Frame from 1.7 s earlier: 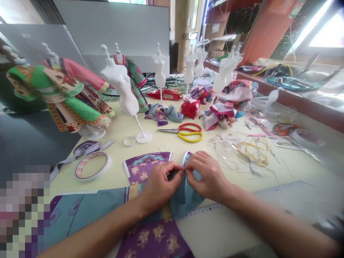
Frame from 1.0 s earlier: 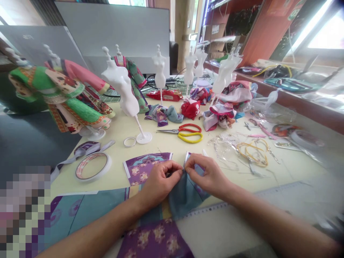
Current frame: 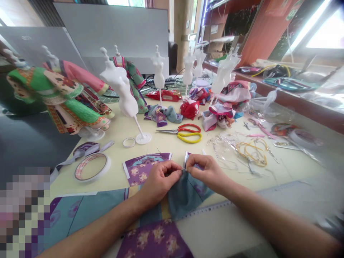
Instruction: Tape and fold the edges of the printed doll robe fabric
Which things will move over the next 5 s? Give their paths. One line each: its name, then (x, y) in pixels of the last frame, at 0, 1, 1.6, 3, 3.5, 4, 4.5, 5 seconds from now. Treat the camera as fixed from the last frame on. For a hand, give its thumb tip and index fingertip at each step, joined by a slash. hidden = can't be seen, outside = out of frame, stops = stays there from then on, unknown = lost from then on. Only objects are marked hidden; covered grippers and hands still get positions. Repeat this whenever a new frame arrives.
teal and purple printed doll robe fabric: (159, 214) (159, 213) (158, 213) (160, 202) (160, 205) (170, 217) (159, 206) (166, 213)
left hand: (184, 171)/(184, 175) (183, 168)/(185, 169) (181, 172)/(182, 177) (172, 163)/(171, 167) (182, 156)/(180, 147) (195, 158)/(198, 160) outside (194, 160)/(193, 160)
right hand: (191, 170)/(190, 173) (189, 165)/(183, 164) (187, 172)/(189, 175) (205, 152)/(206, 153) (203, 156)/(203, 156) (200, 160)/(200, 162) (199, 156)/(197, 158) (199, 160)/(196, 160)

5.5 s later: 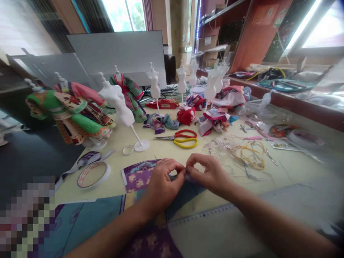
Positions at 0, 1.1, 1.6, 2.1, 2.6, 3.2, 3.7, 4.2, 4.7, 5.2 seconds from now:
left hand: (183, 169)/(185, 175) (178, 166)/(180, 168) (180, 165)/(182, 167) (178, 165)/(181, 169) (179, 163)/(181, 168) (178, 164)/(180, 167) (176, 162)/(179, 158) (180, 165)/(180, 166) (180, 167)/(181, 170) (182, 167)/(182, 170)
right hand: (190, 169)/(189, 173) (187, 165)/(186, 169) (186, 166)/(184, 170) (185, 168)/(184, 171) (184, 167)/(183, 170) (184, 168)/(182, 171) (186, 166)/(185, 171) (186, 166)/(185, 170) (187, 169)/(186, 172) (189, 167)/(188, 171)

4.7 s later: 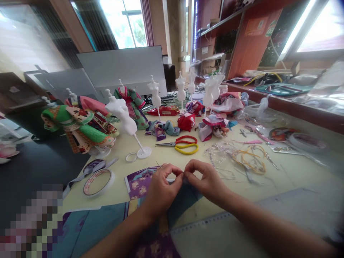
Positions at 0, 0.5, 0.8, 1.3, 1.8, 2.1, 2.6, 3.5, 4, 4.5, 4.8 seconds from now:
teal and purple printed doll robe fabric: (160, 223) (159, 222) (159, 221) (160, 222) (160, 222) (159, 222) (159, 218) (158, 220) (155, 216) (160, 221) (160, 221)
left hand: (181, 174)/(182, 176) (183, 173)/(184, 176) (182, 175)/(183, 178) (182, 175)/(184, 181) (181, 176)/(182, 182) (181, 175)/(181, 181) (180, 177)/(180, 184) (180, 177)/(181, 183) (180, 170)/(182, 175) (178, 172)/(180, 173) (179, 172)/(181, 172)

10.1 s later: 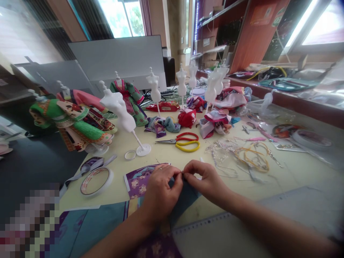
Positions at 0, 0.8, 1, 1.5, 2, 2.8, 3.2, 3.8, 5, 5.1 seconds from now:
teal and purple printed doll robe fabric: (162, 225) (160, 222) (160, 222) (161, 223) (158, 220) (163, 224) (160, 222) (158, 221) stops

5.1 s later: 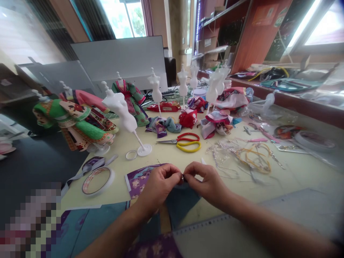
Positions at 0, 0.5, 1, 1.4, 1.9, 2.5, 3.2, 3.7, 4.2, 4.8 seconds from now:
left hand: (183, 173)/(184, 178) (183, 170)/(181, 176) (182, 168)/(182, 175) (182, 168)/(182, 175) (183, 169)/(184, 174) (184, 171)/(184, 170) (181, 175)/(183, 181) (181, 174)/(184, 181) (179, 177)/(185, 180) (181, 174)/(185, 177)
right hand: (187, 176)/(186, 181) (185, 170)/(186, 174) (186, 169)/(186, 172) (185, 168)/(186, 171) (185, 174)/(185, 175) (187, 169)/(187, 172) (189, 175)/(186, 179) (187, 175)/(186, 179) (185, 176)/(187, 179) (185, 174)/(188, 177)

